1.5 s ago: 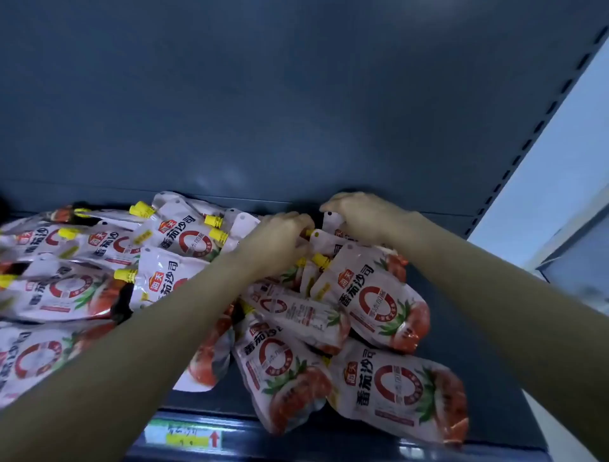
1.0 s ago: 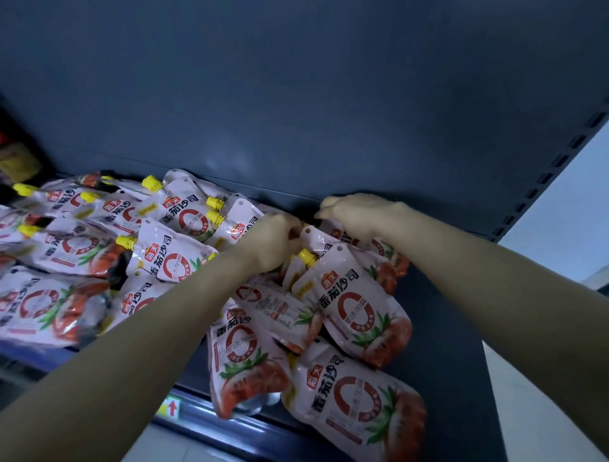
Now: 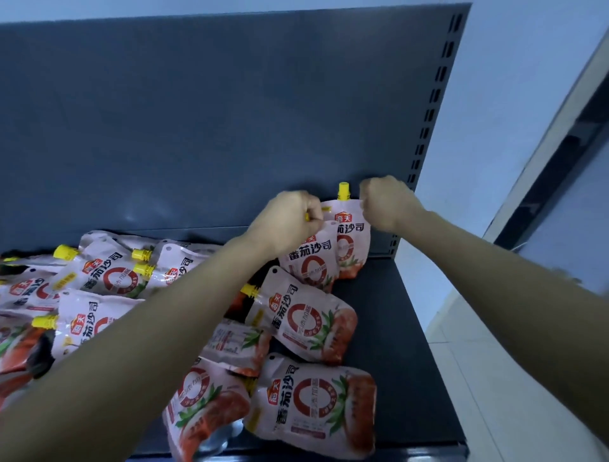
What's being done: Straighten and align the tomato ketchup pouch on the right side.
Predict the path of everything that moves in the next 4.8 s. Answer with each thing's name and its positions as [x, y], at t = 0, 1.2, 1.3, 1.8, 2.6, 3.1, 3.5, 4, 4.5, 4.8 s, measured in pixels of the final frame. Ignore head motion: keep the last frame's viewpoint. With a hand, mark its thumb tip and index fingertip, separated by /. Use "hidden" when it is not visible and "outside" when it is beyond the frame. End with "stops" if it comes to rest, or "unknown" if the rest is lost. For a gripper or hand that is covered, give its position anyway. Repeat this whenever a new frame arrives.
pink ketchup pouch: [348, 238] [349, 213] stops
pink ketchup pouch: [312, 259] [353, 268] [356, 271] [345, 267] stops
pink ketchup pouch: [303, 316] [303, 316] [303, 316] [303, 316] [309, 317] [310, 322] [305, 315] [309, 309] [323, 307] [370, 304]
pink ketchup pouch: [233, 346] [233, 346] [233, 346] [233, 346] [233, 346] [240, 335] [234, 328] [226, 326] [246, 325] [278, 328]
left hand: [321, 221]/[315, 228] [341, 239]/[341, 240] [328, 232]/[328, 228] [243, 285]/[243, 273] [190, 355]/[189, 326] [210, 345]/[210, 324] [191, 326]/[158, 320] [142, 331]/[167, 314] [194, 307]/[200, 301] [267, 285]/[278, 287]
right hand: [375, 201]/[373, 205] [389, 200]/[383, 195] [379, 199]/[370, 191] [270, 255]/[258, 238] [282, 291]/[279, 293] [306, 267]/[294, 284] [327, 274]/[313, 263] [337, 261]/[320, 264] [347, 262]/[341, 268] [390, 259]/[388, 259]

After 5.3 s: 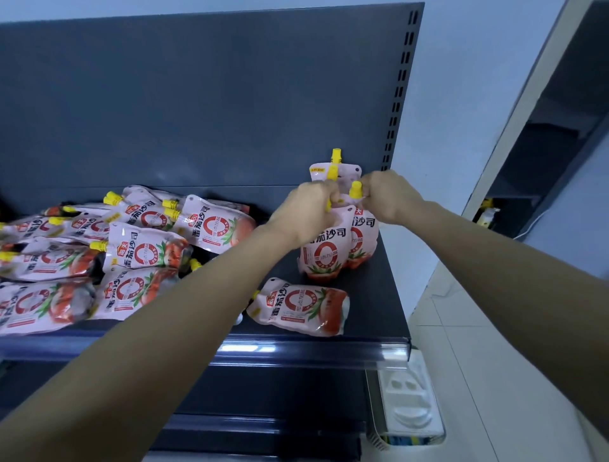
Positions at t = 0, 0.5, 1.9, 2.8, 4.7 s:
pink ketchup pouch: [360, 233] [368, 230] [318, 219] stops
pink ketchup pouch: [325, 245] [341, 248] stops
pink ketchup pouch: [300, 306] [300, 306] [298, 304] [303, 306] [311, 291]
pink ketchup pouch: hidden hidden [212, 293] [219, 295] [232, 287]
left hand: [333, 218]/[332, 206] [326, 222]/[328, 221] [196, 289]/[185, 274] [210, 290]/[184, 290] [219, 275]/[201, 261]
right hand: [369, 197]/[371, 203] [384, 198]/[384, 204] [274, 310]/[258, 283] [278, 313]/[269, 273] [276, 267]/[279, 252]

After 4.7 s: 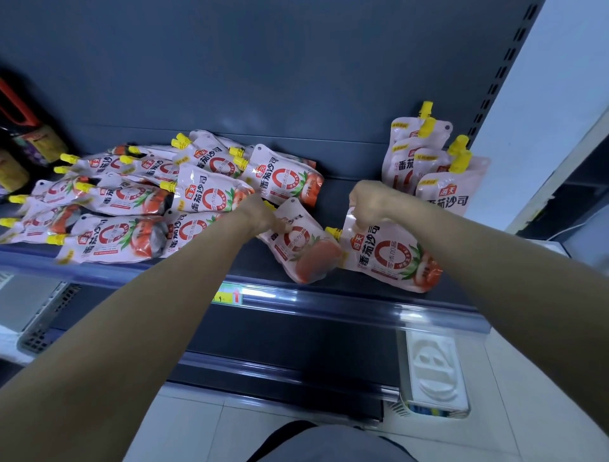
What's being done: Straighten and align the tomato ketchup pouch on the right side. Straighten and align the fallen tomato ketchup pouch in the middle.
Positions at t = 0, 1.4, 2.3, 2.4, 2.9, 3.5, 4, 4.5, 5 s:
pink ketchup pouch: [390, 252] [346, 200] [340, 192] stops
pink ketchup pouch: [301, 242] [320, 233] [326, 232] stops
pink ketchup pouch: hidden hidden [296, 156] [296, 156] [296, 156] [297, 159] [288, 162] [294, 161] [309, 145]
pink ketchup pouch: [283, 178] [283, 178] [283, 178] [283, 178] [283, 178] [285, 184] [281, 192] [283, 191] [286, 176]
left hand: [293, 227]/[271, 213] [310, 213]/[310, 210] [248, 141]/[236, 125] [246, 148]/[233, 130] [252, 170]/[235, 168] [249, 175]/[237, 182] [240, 185]/[233, 193] [250, 181]/[241, 188] [260, 148]/[251, 153]
right hand: [355, 224]/[355, 210] [358, 176]/[348, 168] [310, 123]/[301, 103] [298, 127]/[287, 104] [274, 142]/[248, 124] [265, 146]/[246, 143] [255, 167]/[247, 156] [248, 161]/[256, 146] [288, 121]/[296, 110]

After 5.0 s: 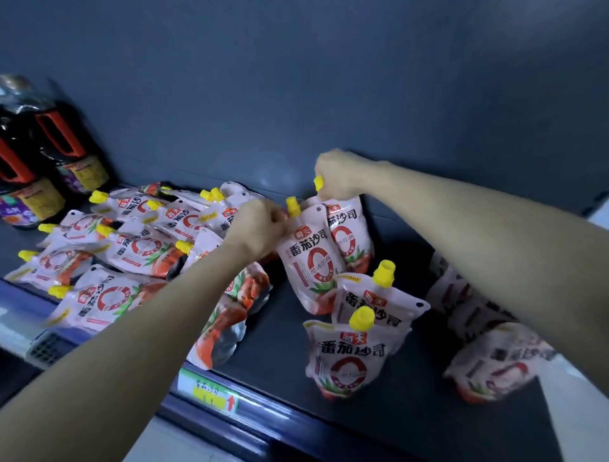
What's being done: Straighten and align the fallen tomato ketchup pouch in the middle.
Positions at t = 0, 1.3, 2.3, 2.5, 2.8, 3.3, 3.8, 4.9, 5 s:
pink ketchup pouch: [346, 231] [402, 212] [391, 223] stops
pink ketchup pouch: [313, 259] [372, 254] [357, 266] stops
pink ketchup pouch: [231, 208] [231, 208] [231, 208] [231, 208] [231, 208] [231, 208] [231, 208] [223, 228] [225, 224]
left hand: [289, 223]/[277, 232] [376, 240]/[366, 242] [225, 80]/[214, 15] [168, 78]/outside [112, 173]/[95, 113] [147, 202]/[135, 170] [211, 212]/[194, 217] [197, 229]/[170, 234] [198, 226]/[178, 231]
right hand: [326, 195]/[337, 188] [419, 203]/[415, 199] [276, 82]/[289, 32] [226, 69]/[235, 13] [173, 139]/[171, 102] [202, 163]/[197, 137] [230, 175]/[228, 156] [240, 192]/[240, 185] [250, 190]/[249, 180]

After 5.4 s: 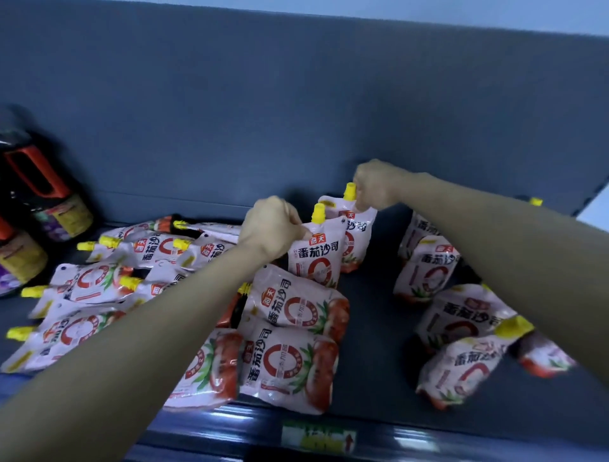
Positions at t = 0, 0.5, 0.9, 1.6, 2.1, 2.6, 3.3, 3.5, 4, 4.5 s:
pink ketchup pouch: [350, 231] [359, 228] stops
pink ketchup pouch: [317, 255] [329, 252] stops
pink ketchup pouch: [297, 307] [297, 307] [297, 307] [297, 307] [297, 307] [297, 306] [317, 307] [326, 306] [331, 298] [353, 287]
pink ketchup pouch: [287, 367] [287, 367] [287, 367] [287, 367] [287, 367] [287, 367] [284, 361] [285, 357] [282, 355] [298, 353]
left hand: [312, 233]/[303, 232] [318, 234]/[301, 237] [330, 234]/[313, 237] [293, 156]/[285, 124] [230, 184]/[211, 135] [212, 295]/[184, 262] [248, 333]/[233, 312] [257, 326]/[244, 317] [253, 349]/[241, 324] [272, 341]/[256, 313]
right hand: [359, 211]/[370, 200] [371, 205]/[374, 207] [376, 200]/[375, 202] [343, 155]/[345, 135] [273, 171]/[268, 144] [258, 276]/[247, 263] [297, 256]/[302, 261] [299, 256]/[311, 262] [335, 249]/[340, 254] [369, 252]/[381, 246]

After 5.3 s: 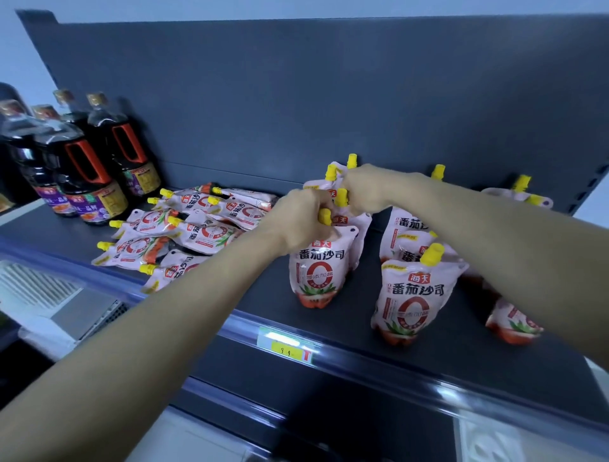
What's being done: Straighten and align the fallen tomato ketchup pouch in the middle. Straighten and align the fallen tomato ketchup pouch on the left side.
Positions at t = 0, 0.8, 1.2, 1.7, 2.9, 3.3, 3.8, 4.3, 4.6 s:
pink ketchup pouch: [352, 233] [343, 235] [328, 232] stops
pink ketchup pouch: [247, 197] [247, 197] [247, 197] [247, 197] [254, 197] [252, 193] [268, 181] [284, 183] [279, 169]
pink ketchup pouch: [243, 212] [243, 212] [243, 212] [243, 212] [243, 208] [239, 208] [239, 196] [254, 202] [259, 198]
left hand: [331, 234]/[328, 224] [309, 242]/[297, 241] [169, 150]/[165, 135] [107, 140]/[85, 104] [226, 207]/[207, 209] [220, 209]/[202, 212] [234, 179]/[217, 190] [256, 185]/[247, 188] [262, 186]/[255, 187]
right hand: [359, 200]/[365, 201] [352, 192]/[358, 191] [237, 136]/[231, 120] [163, 130]/[154, 98] [226, 192]/[226, 186] [237, 180]/[234, 178] [285, 159]/[276, 158] [295, 168]/[292, 171] [299, 170]/[294, 169]

